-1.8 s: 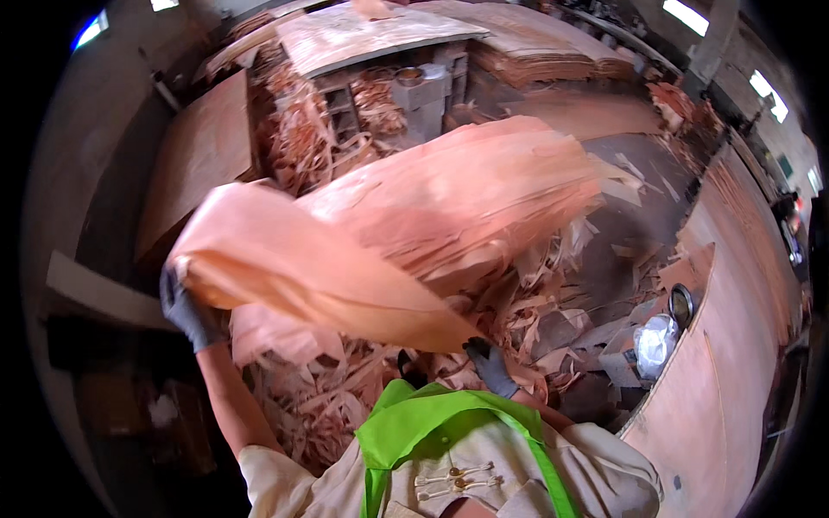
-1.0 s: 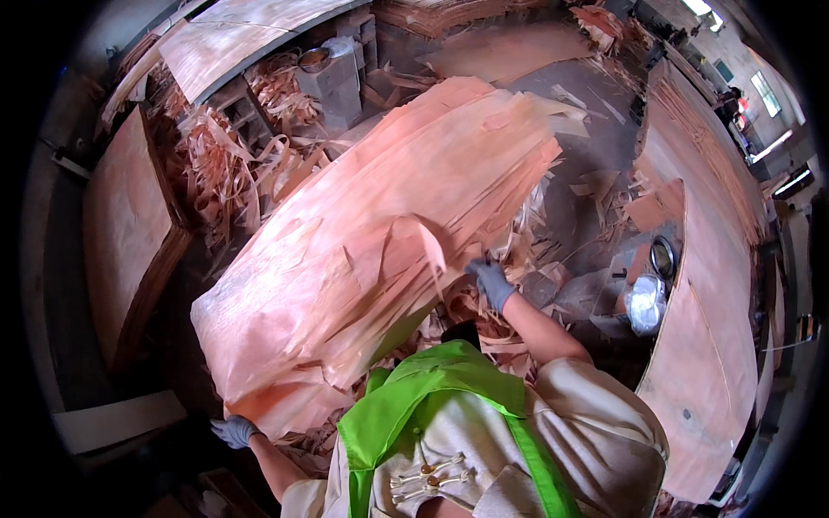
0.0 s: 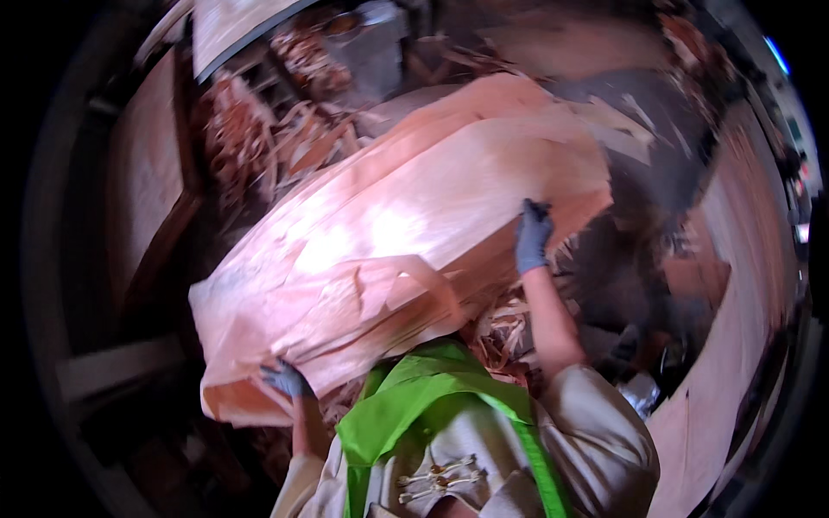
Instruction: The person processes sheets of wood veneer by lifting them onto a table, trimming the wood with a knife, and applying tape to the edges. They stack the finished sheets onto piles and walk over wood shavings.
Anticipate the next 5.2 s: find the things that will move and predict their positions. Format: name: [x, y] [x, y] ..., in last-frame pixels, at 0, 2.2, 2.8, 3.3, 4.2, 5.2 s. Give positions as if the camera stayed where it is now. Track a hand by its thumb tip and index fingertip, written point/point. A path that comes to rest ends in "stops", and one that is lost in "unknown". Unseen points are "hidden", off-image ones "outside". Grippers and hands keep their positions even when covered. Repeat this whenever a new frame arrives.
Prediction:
long wood veneer sheet: [421, 227] outside outside outside [618, 511] [598, 505]
left hand: [277, 357]/[260, 364] [514, 412]/[526, 407] [604, 501]/[605, 501] [603, 476]/[603, 476] [605, 461]/[607, 453] [577, 483]/[574, 479]

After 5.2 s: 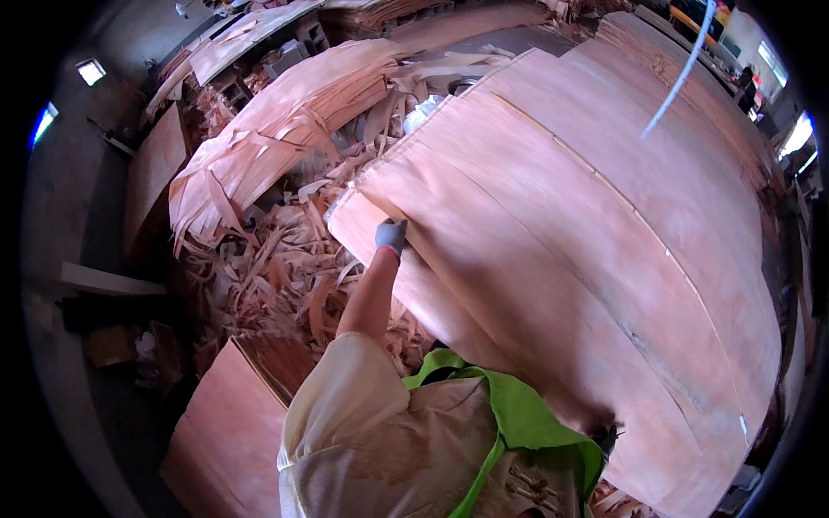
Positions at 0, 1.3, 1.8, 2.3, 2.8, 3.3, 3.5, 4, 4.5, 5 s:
long wood veneer sheet: [512, 317] [577, 284] [572, 337] [516, 297] [511, 296] [507, 294] [508, 296] [498, 290] [476, 375] [476, 375]
dark trimming knife: [614, 429] [609, 414] [608, 424] [621, 441] [631, 442] [625, 437] [625, 438] [624, 443] [586, 339] [453, 204]
left hand: [405, 216]/[406, 220] [351, 115]/[352, 104] [376, 219]/[372, 214] [382, 229]/[384, 233] [399, 236]/[396, 243] [388, 239]/[383, 245] [387, 238]/[383, 244] [383, 238]/[367, 246] [460, 240]/[462, 232] [403, 178]/[405, 170]
right hand: [613, 424]/[603, 420] [616, 404]/[613, 405] [611, 413]/[609, 413] [624, 423]/[619, 420] [630, 414]/[623, 413] [621, 420]/[614, 421] [620, 423]/[613, 425] [620, 434]/[626, 436] [581, 344]/[579, 344] [456, 210]/[460, 211]

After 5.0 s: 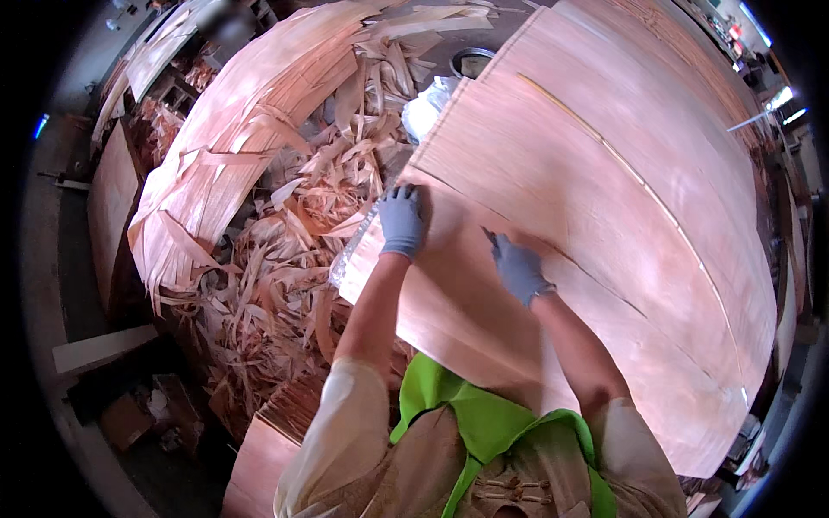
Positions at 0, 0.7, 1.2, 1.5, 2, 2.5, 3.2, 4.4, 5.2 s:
dark trimming knife: [491, 238] [429, 185] [559, 264] [603, 298] [604, 296] [676, 355] [690, 369] [714, 385] [677, 393]
left hand: [419, 207]/[419, 195] [416, 198]/[413, 181] [412, 196]/[412, 179] [430, 198]/[427, 178] [585, 293]/[594, 268] [578, 292]/[590, 268] [666, 357]/[683, 344] [667, 358]/[682, 343] [678, 354]/[681, 345]
right hand: [497, 248]/[500, 247] [439, 193]/[441, 194] [571, 273]/[572, 270] [608, 304]/[613, 307] [614, 304]/[612, 302] [678, 355]/[676, 352] [693, 372]/[690, 368] [714, 389]/[715, 386] [677, 398]/[685, 391]

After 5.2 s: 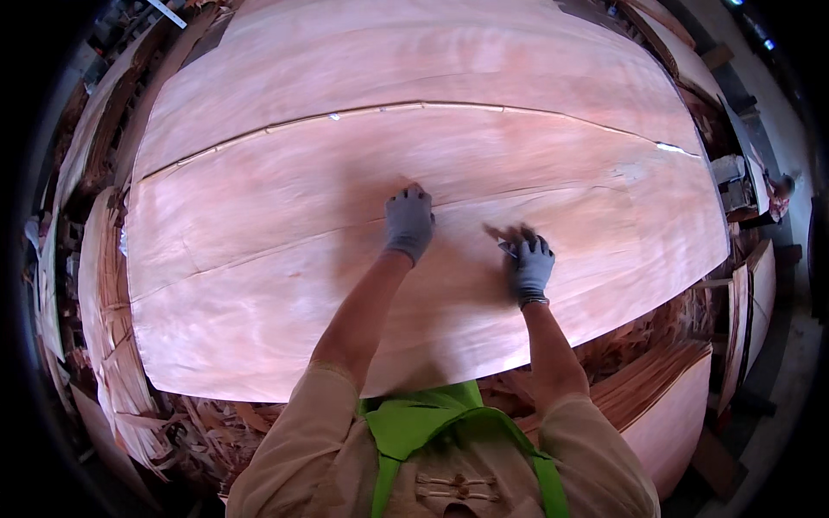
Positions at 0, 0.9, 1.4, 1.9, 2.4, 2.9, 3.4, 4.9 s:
dark trimming knife: [505, 245] [515, 234] [531, 218] [265, 288] [235, 320] [230, 324] [231, 316] [210, 307]
thin veneer trimming: [434, 203] [245, 299] [272, 418] hidden hidden hidden hidden hidden
short veneer sliver: hidden hidden hidden hidden [167, 285] [146, 268] hidden hidden
left hand: [430, 212]/[424, 199] [221, 373]/[199, 373] [319, 463]/[319, 463] [178, 381]/[178, 380] [146, 295]/[146, 287] [130, 295]/[131, 293] [175, 393]/[179, 390] [176, 333]/[177, 330]
right hand: [514, 248]/[517, 232] [525, 242]/[520, 226] [524, 226]/[530, 214] [269, 301]/[272, 297] [237, 316]/[236, 314] [232, 319]/[231, 316] [236, 315]/[231, 307] [211, 309]/[214, 303]

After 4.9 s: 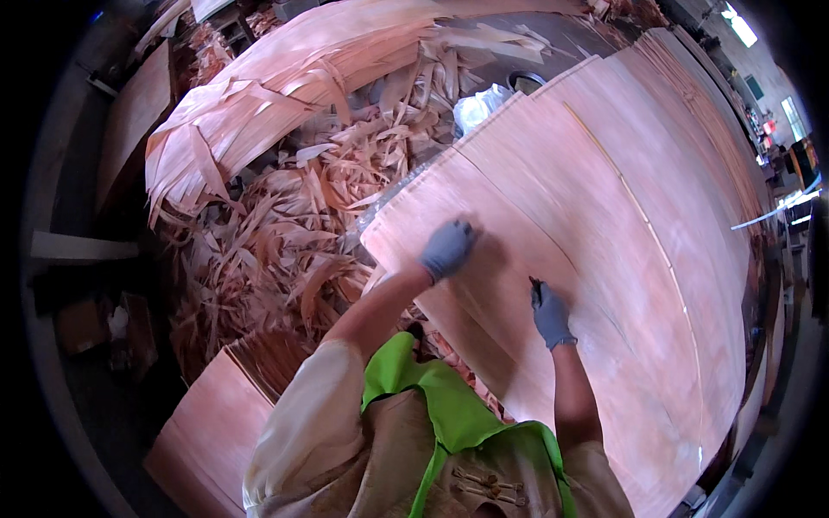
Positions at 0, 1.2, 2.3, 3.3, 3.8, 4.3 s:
dark trimming knife: [535, 286] [477, 236] [574, 339] [616, 392] [653, 436] [667, 453]
left hand: [470, 245]/[469, 241] [425, 197]/[419, 175] [512, 279]/[526, 257] [622, 388]/[632, 369] [614, 384]/[632, 371] unknown
right hand: [537, 291]/[542, 289] [486, 244]/[490, 245] [581, 346]/[580, 346] [621, 401]/[620, 396] [654, 439]/[655, 436] [672, 449]/[666, 452]

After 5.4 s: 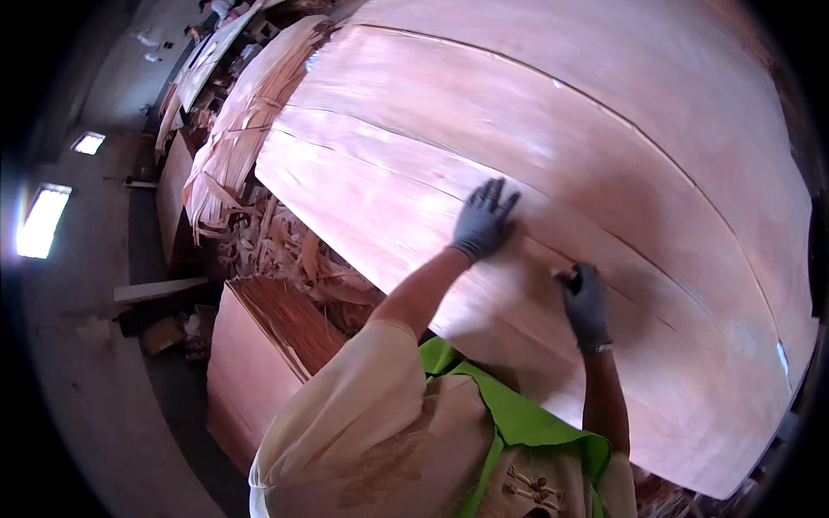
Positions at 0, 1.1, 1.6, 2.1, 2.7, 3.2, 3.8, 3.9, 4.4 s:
dark trimming knife: [563, 278] [600, 234] [599, 235] [591, 124] outside outside outside [280, 20] [226, 85]
wide veneer offcut strip: [492, 285] [417, 214] [357, 13] [374, 3] [435, 5] [461, 54] stops
white perforated tape strip: outside outside outside outside outside outside [241, 3] [234, 30] [215, 129]
left hand: [514, 222]/[516, 192] [366, 196]/[368, 194] [288, 15]/[293, 17] outside outside [300, 28]/[305, 18] outside outside [219, 3]/[219, 16]
right hand: [559, 280]/[576, 270] [592, 244]/[600, 232] [588, 231]/[593, 225] [575, 125]/[581, 128] outside outside outside/[289, 3] [276, 27]/[281, 35] [220, 89]/[239, 78]

